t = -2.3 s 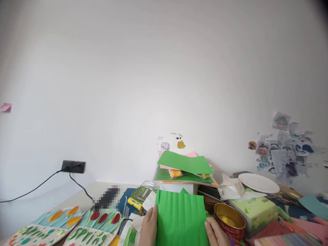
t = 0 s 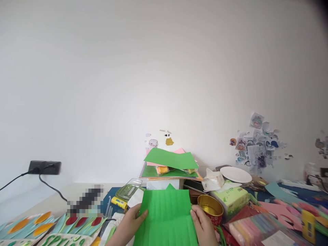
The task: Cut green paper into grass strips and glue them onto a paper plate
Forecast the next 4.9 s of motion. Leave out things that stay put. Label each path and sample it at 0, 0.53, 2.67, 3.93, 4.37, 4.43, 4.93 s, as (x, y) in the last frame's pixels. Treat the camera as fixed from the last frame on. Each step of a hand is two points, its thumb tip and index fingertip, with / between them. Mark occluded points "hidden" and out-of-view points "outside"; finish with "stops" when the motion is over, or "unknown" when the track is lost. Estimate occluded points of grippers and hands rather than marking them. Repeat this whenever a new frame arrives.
creased green paper sheet: (166, 219) (149, 206) (160, 217) (145, 206) (134, 197) (136, 198) (143, 203)
red and yellow scissors: hidden (175, 236) hidden (181, 224) hidden hidden hidden
left hand: (152, 210)/(152, 210) (139, 199)/(139, 197) (149, 212)/(151, 206) (139, 197)/(136, 197) (127, 192)/(122, 192) (129, 192)/(124, 193) (137, 195)/(133, 195)
right hand: (190, 211)/(188, 212) (180, 243)/(177, 224) unknown

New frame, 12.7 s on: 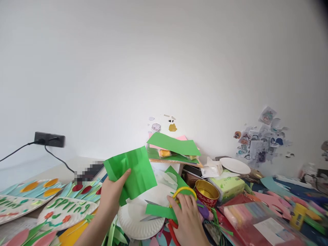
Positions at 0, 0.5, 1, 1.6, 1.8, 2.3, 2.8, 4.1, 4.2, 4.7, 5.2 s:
creased green paper sheet: (132, 174) hidden hidden (139, 187) (149, 191) (141, 182) (131, 176) (143, 181) (143, 181) (144, 182) (147, 182)
red and yellow scissors: (172, 208) (181, 199) (182, 196) (182, 202) (172, 215) (169, 212) (166, 213) (172, 206) stops
green paper strip: (160, 211) (175, 215) (171, 204) (150, 202) (150, 202) (150, 202) (150, 202) hidden hidden hidden hidden
right hand: (173, 216)/(168, 198) (188, 205)/(175, 189) (191, 203)/(184, 186) (178, 206)/(183, 188) (165, 220)/(164, 204) (166, 222)/(167, 199) (165, 223)/(165, 206) (165, 220)/(166, 207) stops

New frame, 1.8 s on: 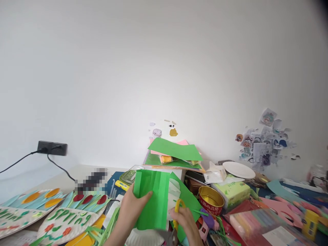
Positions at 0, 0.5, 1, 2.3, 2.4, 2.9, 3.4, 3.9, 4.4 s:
creased green paper sheet: (152, 200) (143, 191) (133, 184) (145, 189) (145, 190) (146, 191) (149, 190) (152, 192) (155, 192)
red and yellow scissors: (175, 226) (172, 222) (170, 223) (176, 216) stops
left hand: (150, 190)/(145, 186) (142, 181)/(137, 180) (132, 178)/(126, 175) (141, 182)/(136, 178) (142, 182)/(137, 178) (144, 183)/(139, 179) (146, 183)/(142, 181) (149, 186)/(145, 183) (152, 187)/(148, 185)

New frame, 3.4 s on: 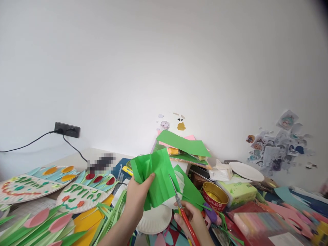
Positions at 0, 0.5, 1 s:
creased green paper sheet: (156, 178) (159, 180) (162, 181)
left hand: (154, 171)/(149, 168) (156, 174)/(152, 171) (159, 175)/(155, 173)

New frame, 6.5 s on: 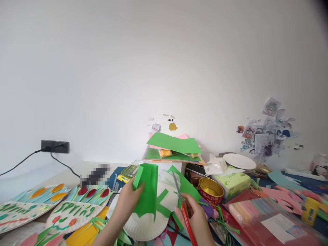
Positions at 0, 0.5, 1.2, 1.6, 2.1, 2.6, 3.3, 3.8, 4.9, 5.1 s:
creased green paper sheet: (147, 189) (150, 193) (140, 178) (143, 180) (144, 180) (145, 181) (148, 183) (149, 185) (154, 187) (157, 189)
red and yellow scissors: (182, 201) (173, 208) (174, 209) (174, 210) (175, 208) (175, 207) (175, 206) (175, 206) (178, 207) (179, 208)
left hand: (145, 182)/(145, 182) (150, 180)/(146, 180) (136, 174)/(133, 172) (140, 175)/(138, 173) (140, 176)/(138, 173) (141, 176)/(139, 174) (145, 177)/(143, 177) (147, 177)/(144, 177) (153, 181)/(150, 181) (154, 182)/(152, 182)
right hand: (176, 209)/(178, 196) (175, 217)/(173, 203) unknown

